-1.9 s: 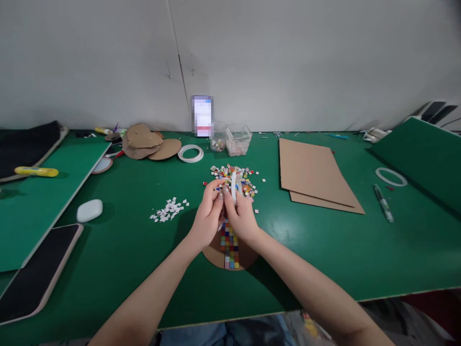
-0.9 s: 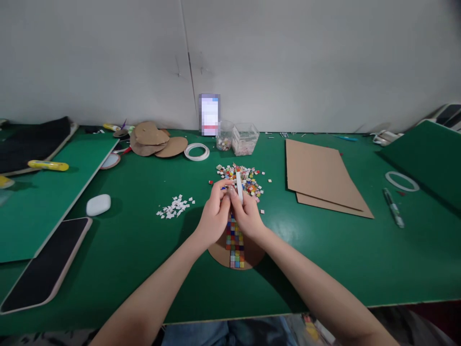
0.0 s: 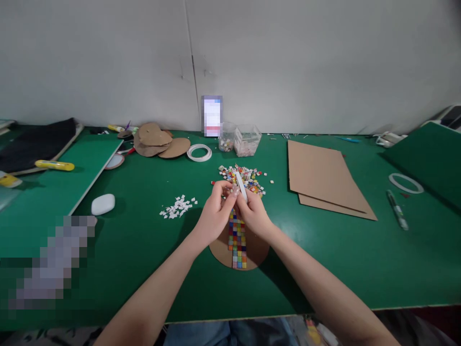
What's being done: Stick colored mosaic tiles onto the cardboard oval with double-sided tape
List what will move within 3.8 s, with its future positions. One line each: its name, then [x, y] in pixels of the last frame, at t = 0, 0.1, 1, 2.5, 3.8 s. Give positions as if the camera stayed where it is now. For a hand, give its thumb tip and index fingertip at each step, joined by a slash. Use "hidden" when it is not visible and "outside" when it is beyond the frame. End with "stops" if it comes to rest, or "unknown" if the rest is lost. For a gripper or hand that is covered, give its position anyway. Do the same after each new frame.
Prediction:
left hand: [235, 191]/[234, 190] [236, 192]/[233, 197] [228, 195]/[228, 205] [239, 197]/[234, 207] [230, 193]/[228, 203]
right hand: [234, 192]/[236, 203] [236, 190]/[238, 204] [227, 197]/[235, 207] [237, 193]/[243, 210] [231, 196]/[235, 210]

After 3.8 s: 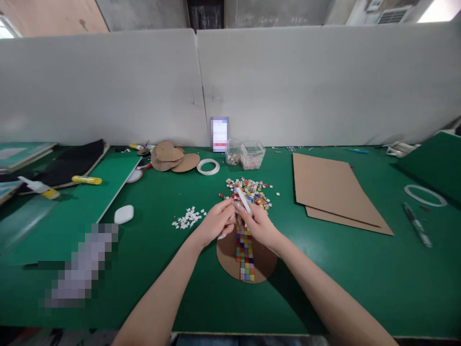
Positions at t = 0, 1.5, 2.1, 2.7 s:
right hand: [238, 207]/[242, 221] [238, 205]/[240, 216] [239, 204]/[243, 218] [244, 200]/[249, 218]

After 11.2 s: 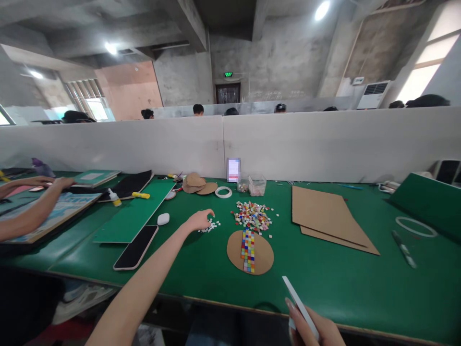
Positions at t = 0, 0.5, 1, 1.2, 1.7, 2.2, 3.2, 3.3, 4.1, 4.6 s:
white double-sided tape roll: hidden hidden hidden [273, 288] [263, 297] [264, 306] [261, 309] [261, 309] [263, 317] [266, 317]
left hand: [215, 221]/[213, 219] [210, 221]/[215, 218] [222, 216]/[224, 230] [257, 272]/[261, 267] [230, 280]/[241, 286] [252, 295]/[254, 279] [241, 277]/[249, 292] [241, 277]/[251, 295] [254, 291]/[254, 307] [256, 296]/[254, 308]

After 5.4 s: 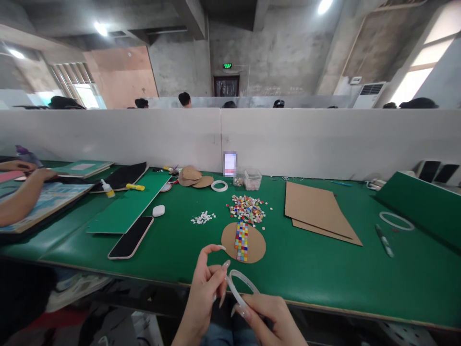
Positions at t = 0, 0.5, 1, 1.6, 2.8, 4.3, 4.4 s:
white double-sided tape roll: [243, 291] [244, 288] [269, 293] [279, 288] [285, 289] [299, 316] [299, 312]
left hand: [229, 262]/[222, 250] [230, 258]/[217, 243] [196, 242]/[193, 235] [241, 272]/[242, 251] [240, 292]/[244, 304] [244, 288]/[238, 306] [244, 290]/[239, 307]
right hand: [239, 310]/[233, 322] [241, 308]/[237, 323] [298, 282]/[293, 313] [246, 268]/[236, 268] [250, 271]/[241, 266] [250, 281]/[241, 288] [252, 282]/[244, 275]

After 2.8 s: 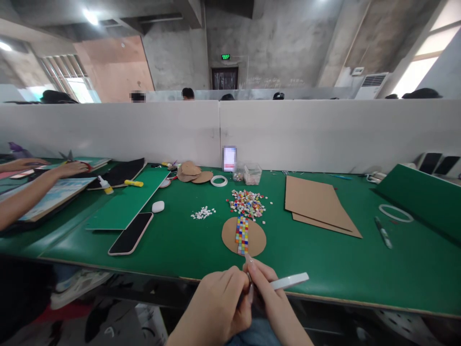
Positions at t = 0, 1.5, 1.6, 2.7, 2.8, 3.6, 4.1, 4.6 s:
white double-sided tape roll: [287, 283] [301, 309] [301, 305] [300, 297] [298, 294] [285, 278] [285, 278] [289, 276]
small mosaic tile: hidden hidden hidden [254, 281] [254, 281] [261, 260] [261, 253] [261, 253]
left hand: [242, 287]/[245, 299] [246, 283]/[240, 301] [246, 285]/[241, 301] [250, 285]/[246, 300] [251, 285]/[245, 299] [256, 285]/[243, 299] [242, 273]/[243, 293] [204, 205]/[197, 215]
right hand: [251, 266]/[242, 261] [251, 276]/[242, 282] [254, 277]/[245, 270] [253, 286]/[247, 266] [255, 277]/[246, 268] [261, 251]/[260, 279] [265, 244]/[260, 270] [263, 244]/[261, 270]

